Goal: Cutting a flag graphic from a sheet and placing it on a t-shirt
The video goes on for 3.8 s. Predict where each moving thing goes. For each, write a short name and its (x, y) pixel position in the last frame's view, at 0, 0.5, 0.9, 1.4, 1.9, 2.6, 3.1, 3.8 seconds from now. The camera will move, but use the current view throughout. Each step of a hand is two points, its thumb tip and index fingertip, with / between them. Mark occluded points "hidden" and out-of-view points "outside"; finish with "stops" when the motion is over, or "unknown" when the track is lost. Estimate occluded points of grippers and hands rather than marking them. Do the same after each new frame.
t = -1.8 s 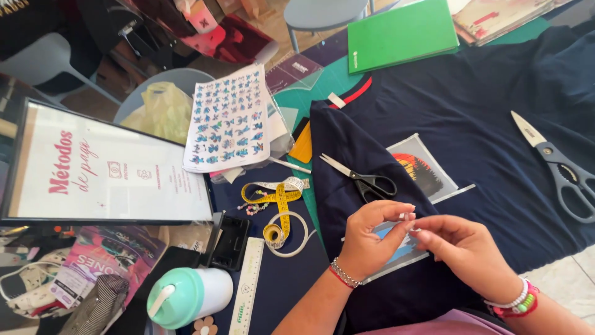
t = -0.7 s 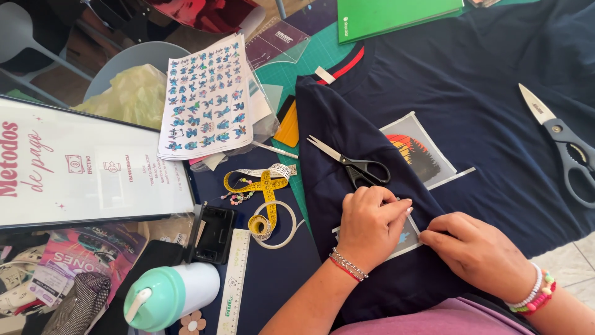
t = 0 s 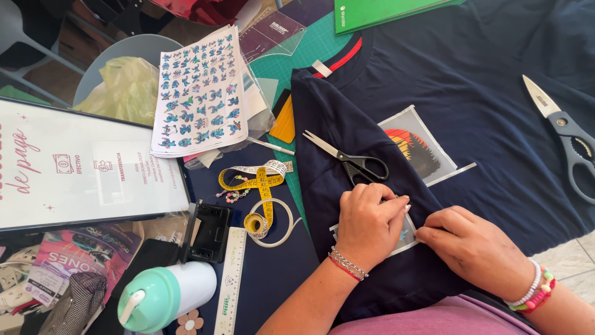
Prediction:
small black scissors: (348, 159) (348, 159) (348, 159) (348, 159) (348, 159) (334, 160) (340, 203) hidden
large gray-handled scissors: (568, 133) (568, 133) (568, 133) (568, 133) (568, 133) (523, 120) (489, 111) (271, 187)
left hand: (404, 205)/(407, 203) (390, 198)/(401, 191) (408, 239)/(411, 208) (414, 244)/(406, 198) (380, 257)/(373, 217) (367, 195)/(384, 169) (340, 208)/(348, 205) (271, 227)/(263, 213)
right hand: (430, 237)/(418, 236) (428, 264)/(428, 249) (420, 263)/(414, 232) (432, 257)/(415, 232) (402, 235)/(391, 201) unknown

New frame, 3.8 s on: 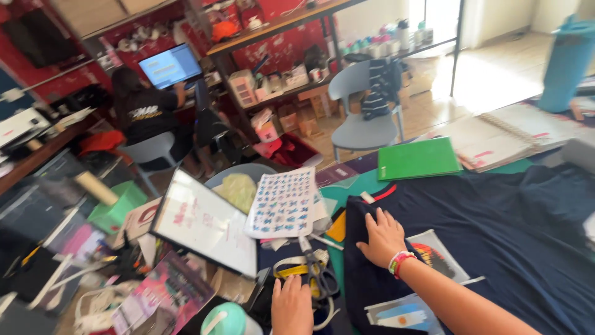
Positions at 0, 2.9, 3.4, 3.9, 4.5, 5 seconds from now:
navy t-shirt: (470, 256) outside outside outside (475, 154) (467, 166)
Argentine flag graphic: (403, 317) outside outside hidden hidden hidden
left hand: (310, 305)/(306, 290) outside outside outside (441, 250)/(452, 239) (440, 284)/(443, 270)

